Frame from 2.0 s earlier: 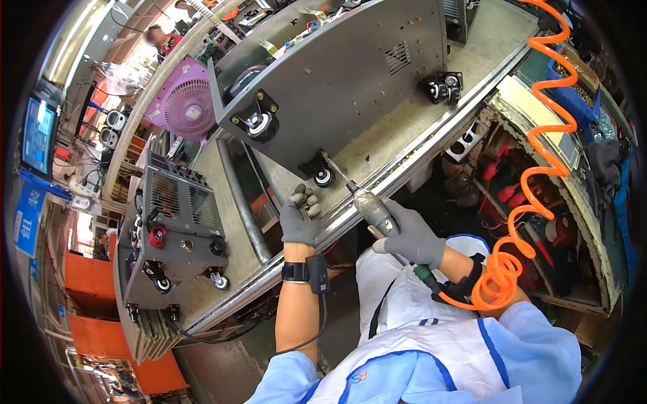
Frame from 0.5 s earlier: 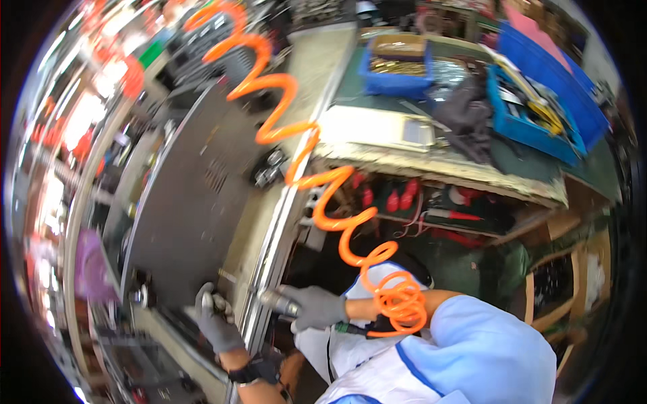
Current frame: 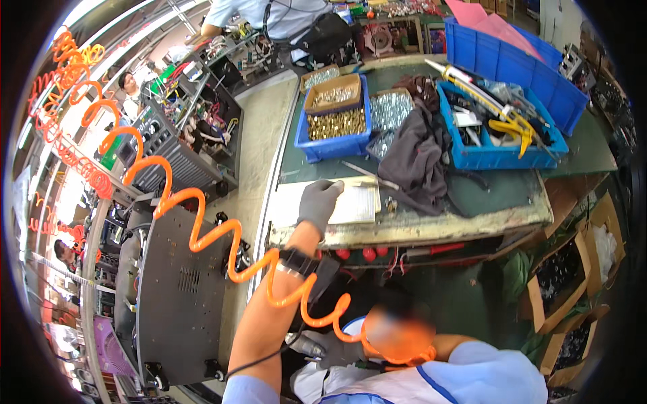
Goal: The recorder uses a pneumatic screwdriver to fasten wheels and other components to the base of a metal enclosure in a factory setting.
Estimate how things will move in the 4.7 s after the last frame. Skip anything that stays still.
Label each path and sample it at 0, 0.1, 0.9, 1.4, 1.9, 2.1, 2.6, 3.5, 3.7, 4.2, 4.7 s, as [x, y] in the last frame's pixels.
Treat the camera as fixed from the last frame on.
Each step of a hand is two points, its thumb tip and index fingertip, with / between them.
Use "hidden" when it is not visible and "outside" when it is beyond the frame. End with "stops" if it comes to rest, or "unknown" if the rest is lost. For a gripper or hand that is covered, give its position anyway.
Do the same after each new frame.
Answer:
pneumatic screwdriver with orange coiled hose: [306, 345] [317, 344] [323, 329] [326, 324] [308, 343] [311, 337] [303, 350] [276, 368] [268, 367] [261, 369] [257, 376]
thin metal pick tool: [359, 170] [363, 171] hidden hidden [233, 361] [238, 358] [238, 357] [227, 364] [241, 369] [248, 382] [256, 394]
left hand: [341, 184]/[339, 191] [355, 167]/[348, 173] [241, 211]/[248, 218] [349, 393]/[354, 393] [243, 369]/[255, 367] [247, 365]/[259, 363] [246, 364]/[258, 362] [230, 368]/[239, 369] [254, 380]/[266, 380] unknown
right hand: [319, 363]/[303, 330] [323, 356]/[309, 321] [329, 349]/[316, 315] [338, 347]/[319, 311] [326, 365]/[303, 331] [328, 359]/[306, 325] [322, 373]/[299, 340] [295, 385]/[271, 357] [282, 383]/[261, 358] [275, 386]/[257, 358] [268, 392]/[254, 370]

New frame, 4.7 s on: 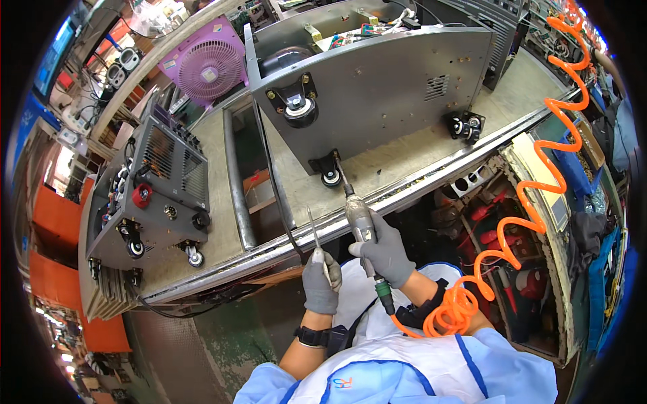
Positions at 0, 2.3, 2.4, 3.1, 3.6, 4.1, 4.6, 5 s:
pneumatic screwdriver with orange coiled hose: [361, 222] [376, 270] [383, 268] [374, 264] [371, 260] [365, 238] [349, 230] [345, 228]
left hand: [316, 250]/[328, 261] [317, 238]/[317, 224] [309, 219]/[318, 211] [301, 205]/[311, 206] [304, 199]/[316, 196] [305, 196]/[311, 190] [303, 191]/[311, 189] [298, 190]/[304, 188]
right hand: [355, 247]/[359, 212] [385, 308]/[375, 254] [391, 307]/[383, 255] [383, 299]/[374, 248] [378, 291]/[367, 251] [363, 263]/[362, 229] [342, 256]/[355, 218] [338, 255]/[355, 213]

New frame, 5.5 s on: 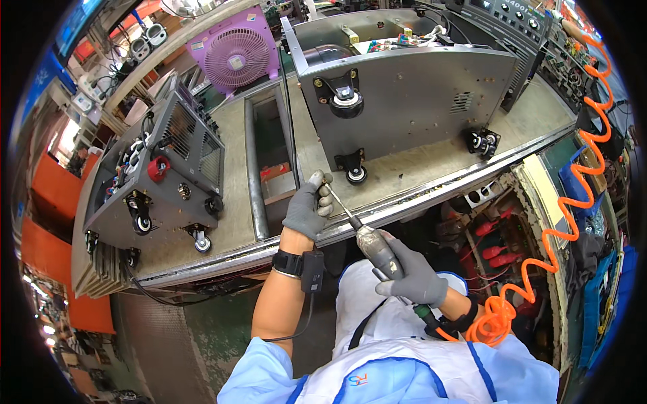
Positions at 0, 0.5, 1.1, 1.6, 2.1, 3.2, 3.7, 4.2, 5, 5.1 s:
pneumatic screwdriver with orange coiled hose: [380, 255] [378, 256] [373, 234] [360, 230] [356, 225] [472, 255] [517, 241] [528, 235] [534, 249] [539, 252]
gray open metal enclosure: [404, 96] [404, 96] [404, 96] [404, 96] [404, 96] [404, 96] [414, 88] [396, 95] [371, 105] [377, 94]
left hand: [318, 173]/[327, 177] [326, 185]/[328, 193] [323, 185]/[325, 184] [322, 194]/[324, 183] [308, 195]/[317, 194] [442, 169]/[449, 177] [479, 74]/[459, 49] [461, 67]/[432, 51] [450, 71]/[413, 51] [449, 69]/[413, 50]
right hand: [380, 287]/[381, 231] [384, 293]/[386, 237] [367, 259]/[375, 215] [351, 254]/[366, 215] [347, 248]/[358, 212] [470, 288]/[474, 240] [514, 266]/[515, 223] [529, 251]/[526, 221] [532, 240]/[527, 215] [535, 242]/[530, 218]

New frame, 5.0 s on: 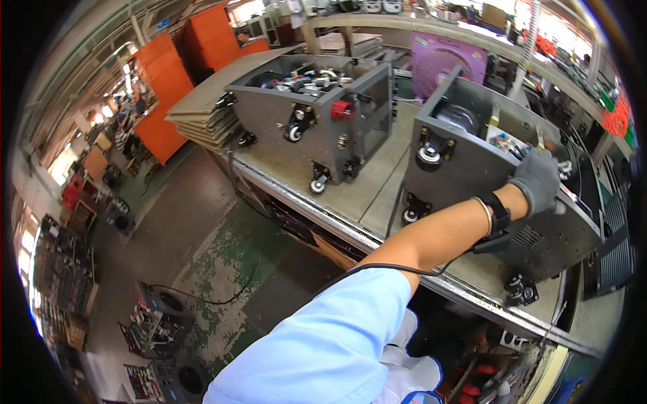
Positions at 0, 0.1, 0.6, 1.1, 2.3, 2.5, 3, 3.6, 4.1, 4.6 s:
pneumatic screwdriver with orange coiled hose: [495, 389] [496, 394] [502, 371] [491, 369] [501, 355] [504, 353] [524, 331] [549, 322] [550, 316] [552, 315]
gray open metal enclosure: [490, 192] [499, 188] [547, 217] stops
black swivel caster wheel: [516, 288] [516, 288] [516, 288] [510, 271] [528, 263] [531, 265] [556, 246] [567, 245] [569, 240] [568, 240]
left hand: [554, 211]/[543, 177] [555, 209]/[543, 176] [516, 270]/[498, 256] [506, 280]/[493, 263] [524, 254]/[518, 268] [528, 259]/[522, 265] [554, 249]/[550, 240] [561, 236]/[557, 244] [557, 229]/[554, 241] [556, 226]/[549, 240]
right hand: [501, 379]/[515, 362] [502, 382]/[515, 365] [485, 386]/[509, 362] [474, 382]/[499, 359] [478, 376]/[512, 342] [483, 375]/[513, 340] [508, 349]/[531, 320] [536, 344]/[552, 313] [540, 337]/[550, 307] [541, 336]/[556, 304]

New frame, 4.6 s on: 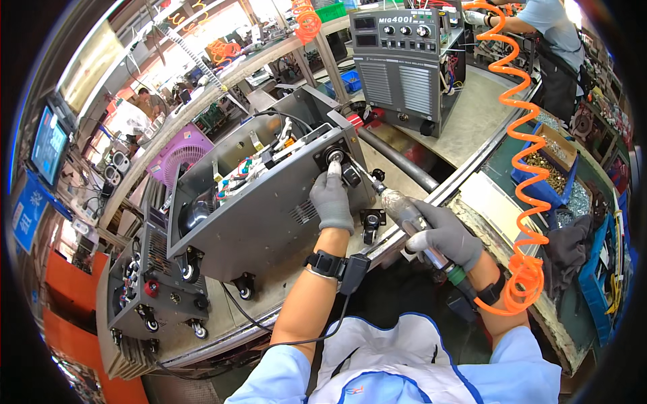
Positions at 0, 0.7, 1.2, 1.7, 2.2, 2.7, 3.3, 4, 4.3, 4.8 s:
pneumatic screwdriver with orange coiled hose: [406, 216] [403, 214] [409, 217] [414, 255] [404, 261] [398, 254] [386, 233] [383, 240] [484, 279] [534, 335]
left hand: [333, 164]/[344, 176] [331, 166]/[342, 170] [332, 166]/[342, 172] [328, 192]/[341, 194] [324, 185]/[336, 187] [330, 179]/[338, 179] [317, 165]/[294, 145] [302, 167]/[283, 149] [456, 183]/[468, 165] [558, 202]/[552, 191]
right hand: [413, 243]/[403, 201] [408, 241]/[399, 203] [417, 247]/[406, 205] [424, 292]/[409, 238] [412, 297]/[399, 246] [399, 292]/[398, 235] [384, 262]/[382, 220] [373, 266]/[373, 240] [475, 308]/[487, 262] [520, 353]/[541, 327]

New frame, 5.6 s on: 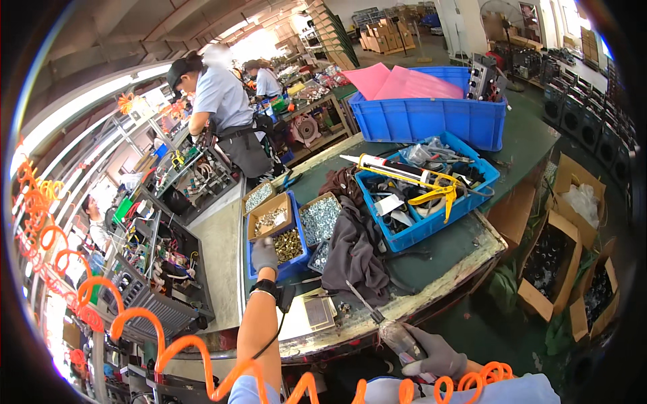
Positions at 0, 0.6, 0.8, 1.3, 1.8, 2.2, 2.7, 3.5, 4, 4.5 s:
pneumatic screwdriver with orange coiled hose: [402, 344] [355, 357] [328, 377] outside outside outside outside outside outside [213, 401]
handful of brass screws: [266, 243] [259, 333] [251, 376] outside outside outside outside outside outside outside
left hand: [268, 237]/[266, 239] [246, 322]/[251, 312] [231, 364]/[241, 361] outside outside outside outside outside outside outside
right hand: [403, 370]/[405, 326] [366, 372]/[346, 353] [348, 392]/[322, 371] outside/[287, 403] outside outside outside outside outside outside/[215, 398]

